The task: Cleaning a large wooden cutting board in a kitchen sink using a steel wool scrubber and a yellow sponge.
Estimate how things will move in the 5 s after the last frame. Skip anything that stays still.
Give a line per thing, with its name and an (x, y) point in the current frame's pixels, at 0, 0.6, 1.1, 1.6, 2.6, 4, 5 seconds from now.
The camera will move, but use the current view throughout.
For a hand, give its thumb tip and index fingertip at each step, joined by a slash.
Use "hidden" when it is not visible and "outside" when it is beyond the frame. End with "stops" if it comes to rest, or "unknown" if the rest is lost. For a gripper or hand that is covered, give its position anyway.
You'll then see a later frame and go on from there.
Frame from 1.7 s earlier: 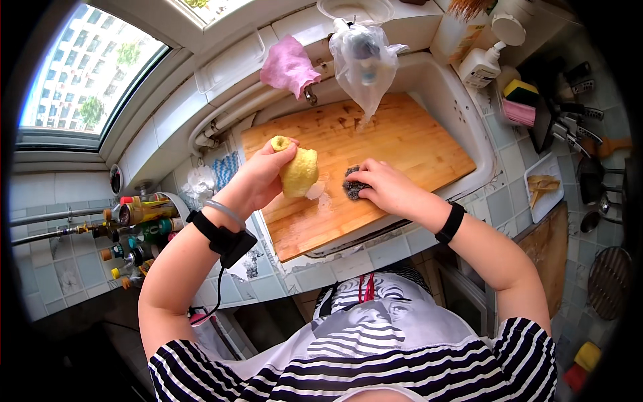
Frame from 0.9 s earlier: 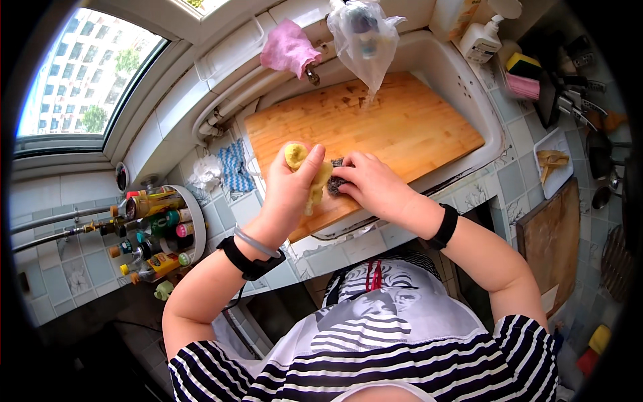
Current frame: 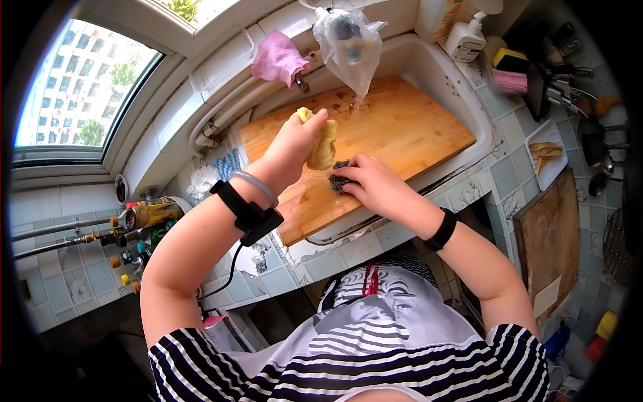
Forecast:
yellow sponge cloth: (320, 143) (353, 114) (357, 118) (317, 171) (308, 184) (343, 129) (354, 120)
steel wool scrubber: (341, 178) (352, 175) (349, 175) (339, 159) (352, 170) (369, 131) (350, 152)
left hand: (325, 112)/(323, 121) (355, 95)/(360, 94) (363, 95)/(370, 100) (330, 134)/(328, 147) (301, 141)/(306, 162) (351, 114)/(347, 112) (360, 95)/(365, 102)
right hand: (346, 191)/(337, 177) (355, 187)/(348, 173) (354, 188)/(347, 173) (341, 181)/(337, 167) (354, 183)/(350, 172) (376, 135)/(367, 126) (361, 165)/(347, 150)

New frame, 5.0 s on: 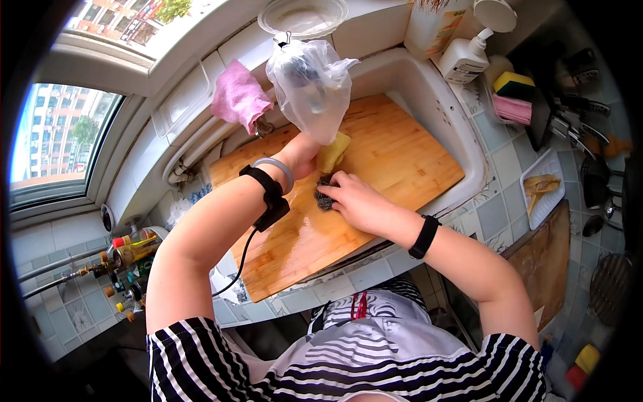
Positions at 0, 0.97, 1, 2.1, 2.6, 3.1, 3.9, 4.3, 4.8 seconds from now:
yellow sponge cloth: (333, 152) (373, 211) (369, 213) (279, 196) (288, 183) (184, 95) stops
steel wool scrubber: (325, 193) hidden hidden (401, 136) (373, 177) (324, 212) (429, 131) (436, 126) (465, 137)
left hand: (337, 128)/(343, 135) (383, 184)/(380, 200) (383, 187)/(379, 201) (283, 185)/(283, 176) (287, 174)/(289, 164) (149, 113)/(156, 110) (254, 255)/(261, 244) (259, 261)/(260, 242) (264, 275)/(262, 255)
right hand: (336, 207)/(322, 190) (356, 210)/(353, 195) (363, 208)/(359, 194) (408, 140)/(401, 129) (381, 186)/(370, 173) (337, 222)/(320, 207) (426, 139)/(429, 124) (427, 129)/(435, 125) (457, 128)/(456, 130)

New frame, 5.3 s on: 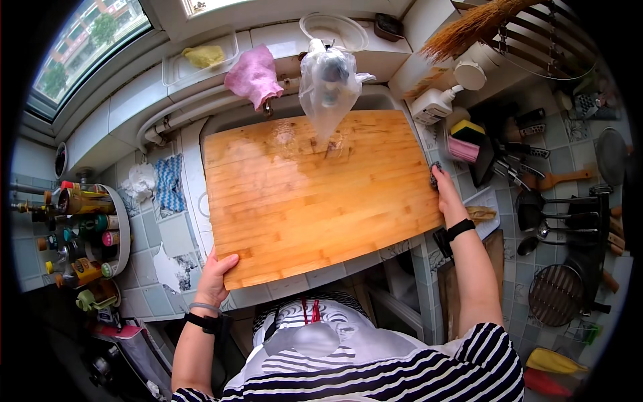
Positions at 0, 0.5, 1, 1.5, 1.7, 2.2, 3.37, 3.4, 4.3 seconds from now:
steel wool scrubber: (435, 175) (438, 176) (443, 176) (439, 179) (421, 172) (325, 163) (310, 139) (295, 132) (294, 149)
left hand: (238, 256)/(233, 236) (251, 244)/(247, 230) (254, 236)/(241, 243) (250, 230)/(231, 245) (246, 231)/(228, 240) (325, 185)/(330, 160) (301, 155)/(304, 135) (293, 149)/(294, 129) (225, 199)/(216, 192)
right hand: (434, 165)/(432, 167) (436, 166)/(436, 169) (441, 165)/(439, 168) (433, 176)/(438, 176) (413, 174)/(421, 166) (343, 152)/(348, 136) (361, 92)/(363, 79) (371, 103)/(372, 93) (294, 164)/(294, 141)

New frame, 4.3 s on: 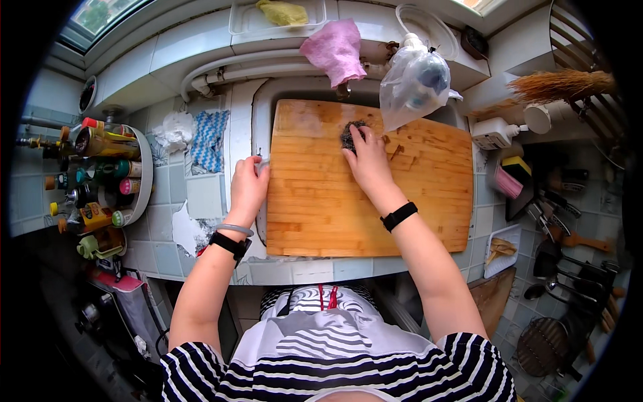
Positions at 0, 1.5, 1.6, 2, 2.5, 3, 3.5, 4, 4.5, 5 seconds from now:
steel wool scrubber: (353, 136) (339, 115) (368, 119) (327, 149) (358, 133) (356, 135) (362, 128) (300, 104) (296, 137) (328, 159)
right hand: (348, 151)/(354, 128) (335, 127)/(335, 108) (357, 130)/(360, 112) (321, 165)/(323, 145) (354, 146)/(358, 126) (355, 149)/(359, 128) (357, 139)/(362, 121) (294, 110)/(300, 96) (290, 150)/(286, 131) (321, 176)/(320, 155)

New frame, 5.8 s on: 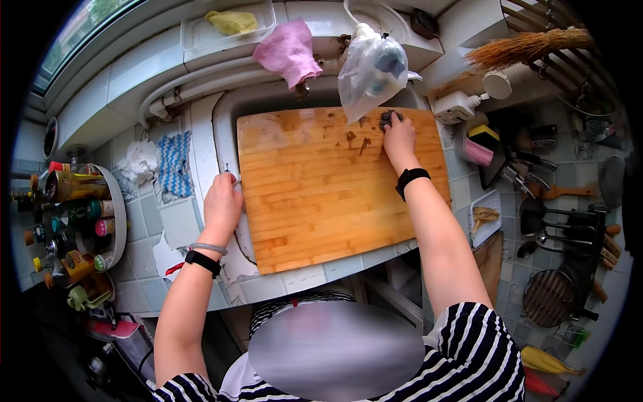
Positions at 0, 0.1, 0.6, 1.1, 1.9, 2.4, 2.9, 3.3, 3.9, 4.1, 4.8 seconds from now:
steel wool scrubber: (389, 121) (365, 124) (388, 124) (380, 148) (383, 149) (383, 149) (383, 149) (383, 149) (383, 149) (383, 149) (280, 158)
large wooden cutting board: (344, 186) (343, 186) (344, 186) (346, 186) (344, 181) (342, 182) (338, 185) (303, 187) (299, 184) (295, 185) (300, 182)
left hand: (232, 190)/(231, 180) (230, 192)/(229, 182) (230, 191)/(229, 182) (229, 191)/(228, 181) (230, 189)/(226, 183) (244, 218)/(236, 221) (235, 214)/(238, 222) (184, 223)/(198, 222) (193, 217)/(199, 224) stops
right hand: (383, 125)/(387, 113) (363, 133)/(368, 118) (385, 130)/(391, 117) (383, 156)/(388, 138) (444, 167)/(437, 178) (445, 170)/(437, 178) (449, 176)/(437, 181) (419, 161)/(407, 166) (407, 152)/(397, 158) (391, 152)/(401, 140) (289, 173)/(277, 161)

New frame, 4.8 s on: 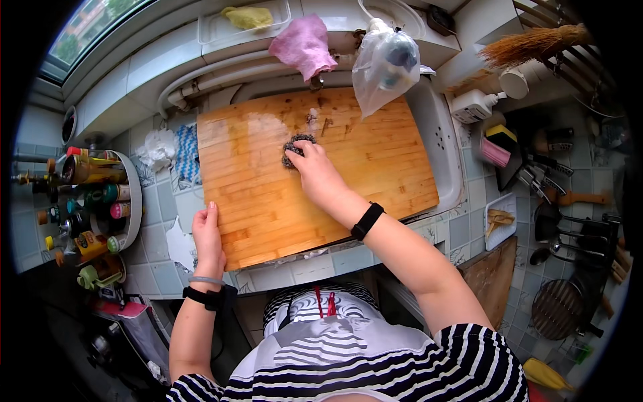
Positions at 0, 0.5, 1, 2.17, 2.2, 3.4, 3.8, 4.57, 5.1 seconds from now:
steel wool scrubber: (297, 150) (292, 131) (323, 104) (332, 123) (332, 127) (392, 129) (371, 124) (333, 116) hidden
right hand: (305, 165)/(294, 152) (301, 148)/(290, 135) (332, 124)/(322, 105) (352, 141)/(345, 122) (347, 146)/(339, 126) (395, 136)/(391, 125) (377, 131)/(371, 119) (355, 123)/(344, 111) (391, 109)/(381, 95)

